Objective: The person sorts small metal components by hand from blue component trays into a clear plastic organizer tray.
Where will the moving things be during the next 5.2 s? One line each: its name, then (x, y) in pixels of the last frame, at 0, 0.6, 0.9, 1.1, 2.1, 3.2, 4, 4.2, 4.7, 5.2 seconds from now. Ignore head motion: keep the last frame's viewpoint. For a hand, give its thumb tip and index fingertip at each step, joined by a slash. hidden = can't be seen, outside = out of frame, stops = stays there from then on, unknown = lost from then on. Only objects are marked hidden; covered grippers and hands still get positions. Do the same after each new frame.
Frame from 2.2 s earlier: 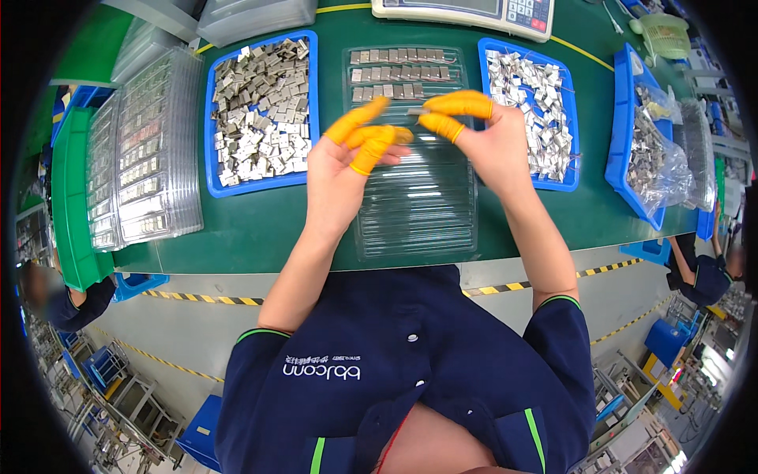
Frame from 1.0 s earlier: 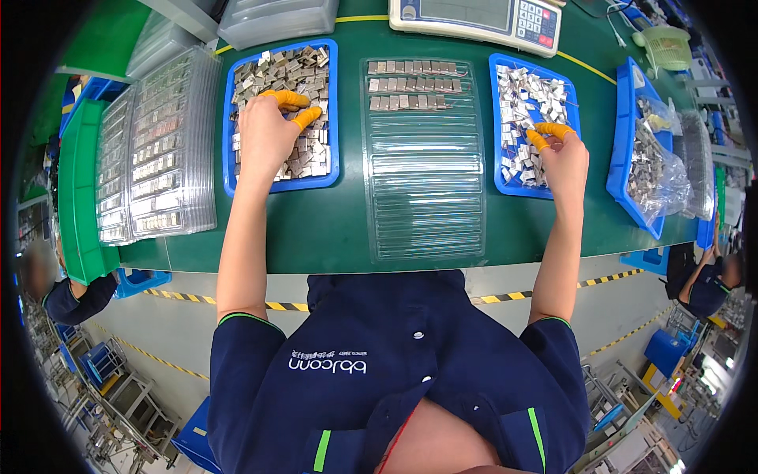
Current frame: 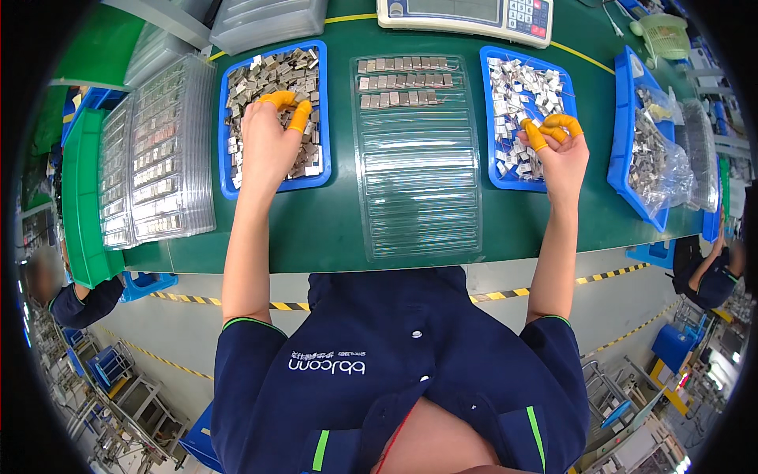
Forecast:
small metal connector shell: (288, 110) (387, 125) (390, 127) (390, 134) (414, 156) (412, 139) (441, 97) stops
white connector insert with wire: (528, 123) (411, 132) (403, 137) (402, 138) (425, 166) hidden hidden hidden hidden hidden
left hand: (303, 111)/(289, 100) (371, 135)/(379, 127) (375, 138)/(378, 127) (377, 144)/(381, 133) (406, 163)/(413, 162) (401, 134)/(407, 131) (273, 167)/(264, 154) (280, 153)/(269, 143) (297, 129)/(285, 120) (350, 132)/(346, 108)
right hand: (532, 130)/(539, 120) (431, 137)/(423, 116) (414, 145)/(416, 120) (411, 150)/(415, 130) (419, 179)/(418, 143) (433, 157)/(434, 140) (513, 112)/(520, 94) (533, 141)/(544, 126) (543, 150)/(548, 136) (497, 119)/(496, 89)

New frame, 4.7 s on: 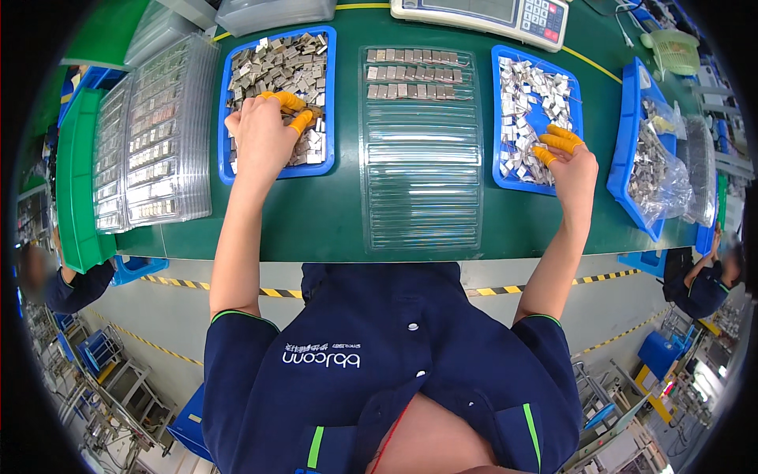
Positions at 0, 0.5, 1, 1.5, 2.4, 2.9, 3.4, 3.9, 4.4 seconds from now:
small metal connector shell: hidden (364, 106) (390, 113) (407, 124) (423, 129) (408, 128) (404, 163) (420, 123) (456, 111)
white connector insert with wire: hidden (493, 116) (404, 125) (422, 125) (440, 128) (420, 130) (421, 161) hidden hidden
left hand: (300, 115)/(289, 105) (357, 122)/(354, 97) (392, 125)/(384, 105) (396, 131)/(391, 112) (415, 140)/(417, 127) (400, 136)/(406, 118) (397, 168)/(403, 148) (414, 128)/(416, 111) (443, 110)/(447, 101)
right hand: (546, 152)/(553, 139) (506, 119)/(507, 90) (412, 139)/(415, 116) (443, 134)/(438, 115) (449, 145)/(449, 132) (431, 147)/(434, 127) (426, 176)/(419, 162) (459, 145)/(458, 109) (483, 125)/(481, 112)

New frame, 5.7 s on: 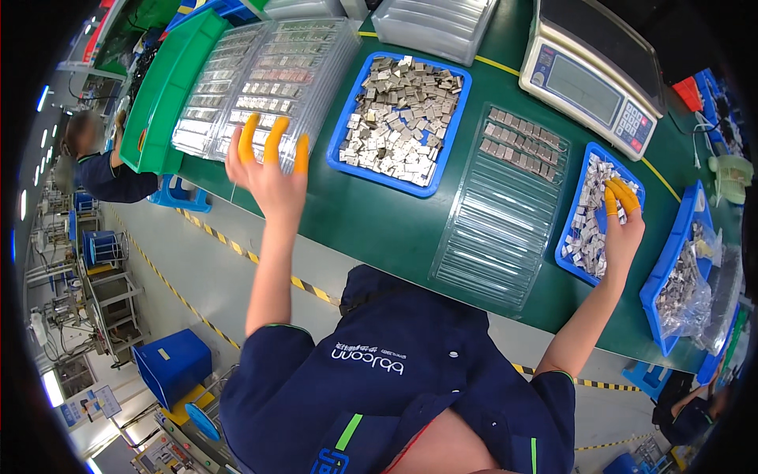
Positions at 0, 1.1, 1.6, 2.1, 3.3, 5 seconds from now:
left hand: (304, 139)/(278, 119) (349, 75)/(344, 72) (348, 77)/(344, 74) (348, 77)/(344, 74) (347, 74)/(341, 68) (312, 125)/(293, 97)
right hand: (609, 197)/(613, 185) (599, 213)/(600, 200) (601, 213)/(602, 201) (601, 214)/(602, 201) (598, 215)/(598, 202) (592, 211)/(594, 199)

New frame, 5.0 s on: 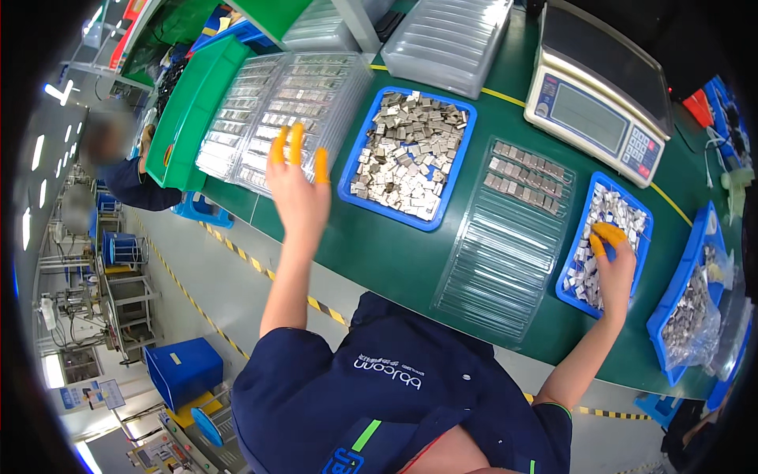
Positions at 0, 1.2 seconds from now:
left hand: (325, 158)/(307, 130) (275, 120)/(267, 126)

